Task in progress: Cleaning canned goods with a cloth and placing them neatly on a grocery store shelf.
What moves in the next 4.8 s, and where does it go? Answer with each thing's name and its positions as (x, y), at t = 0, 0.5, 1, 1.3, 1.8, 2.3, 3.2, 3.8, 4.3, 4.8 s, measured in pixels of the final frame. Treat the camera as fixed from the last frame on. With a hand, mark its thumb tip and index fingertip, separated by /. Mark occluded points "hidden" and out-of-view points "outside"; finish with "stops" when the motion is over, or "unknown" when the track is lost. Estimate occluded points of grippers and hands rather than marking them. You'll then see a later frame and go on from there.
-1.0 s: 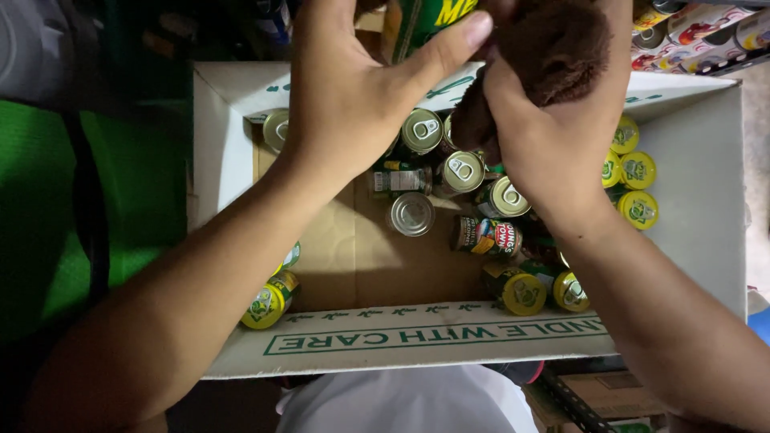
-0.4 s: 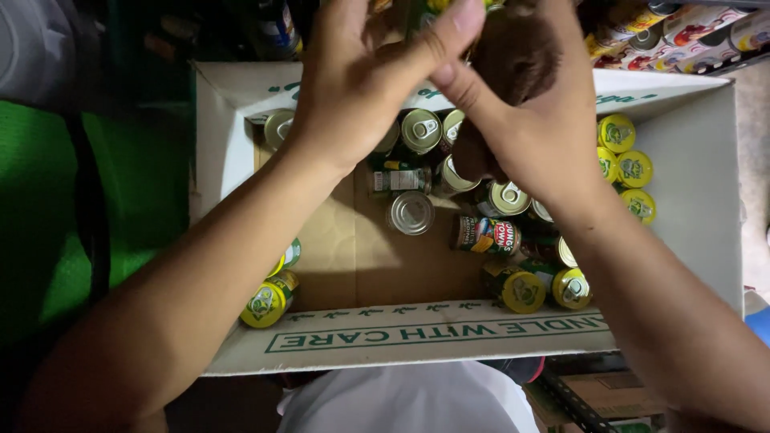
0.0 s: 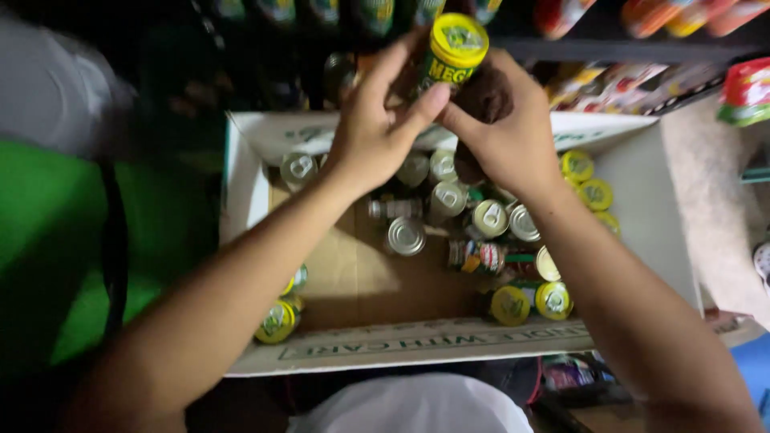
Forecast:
green Mega sardine can with yellow lid: (450, 60) outside outside outside outside outside outside outside outside hidden
brown cloth: (485, 96) outside outside outside outside (536, 13) (527, 29) outside (477, 108) (387, 206)
green Mega sardine can with yellow lid: (295, 280) (295, 280) (295, 280) (295, 280) (295, 280) (295, 280) (295, 280) (295, 280) (295, 280) (329, 217)
left hand: (442, 94)/(428, 27) (465, 129)/(485, 62) (534, 73)/outside (533, 68)/outside (507, 68)/outside (497, 84)/outside (496, 86)/outside (486, 94)/outside (376, 172)/(374, 160) (311, 285)/(300, 253)
right hand: (438, 108)/(453, 64) outside outside outside outside outside outside outside (496, 46)/(489, 7) (373, 143)/(374, 177)

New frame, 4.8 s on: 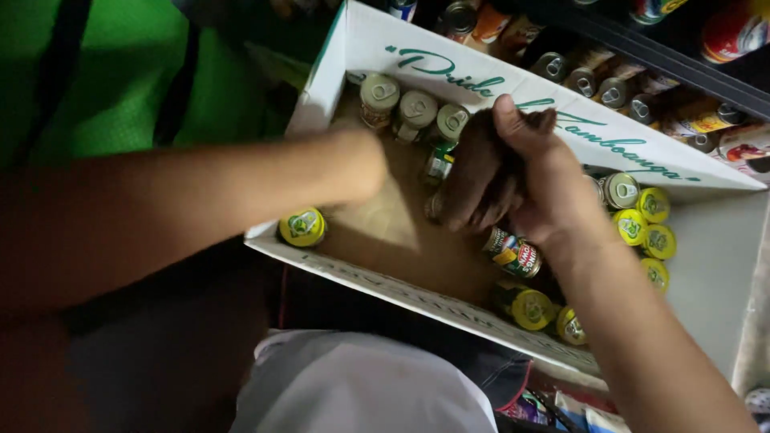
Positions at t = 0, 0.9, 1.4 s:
brown cloth: (481, 172) (604, 87) (585, 88)
green Mega sardine can with yellow lid: (418, 134) (644, 14) (636, 13)
left hand: (357, 211)/(357, 177) (627, 18)/(646, 46) (612, 10)/(652, 44)
right hand: (509, 103)/(486, 138) (556, 142)/(566, 70) (543, 170)/(583, 56)

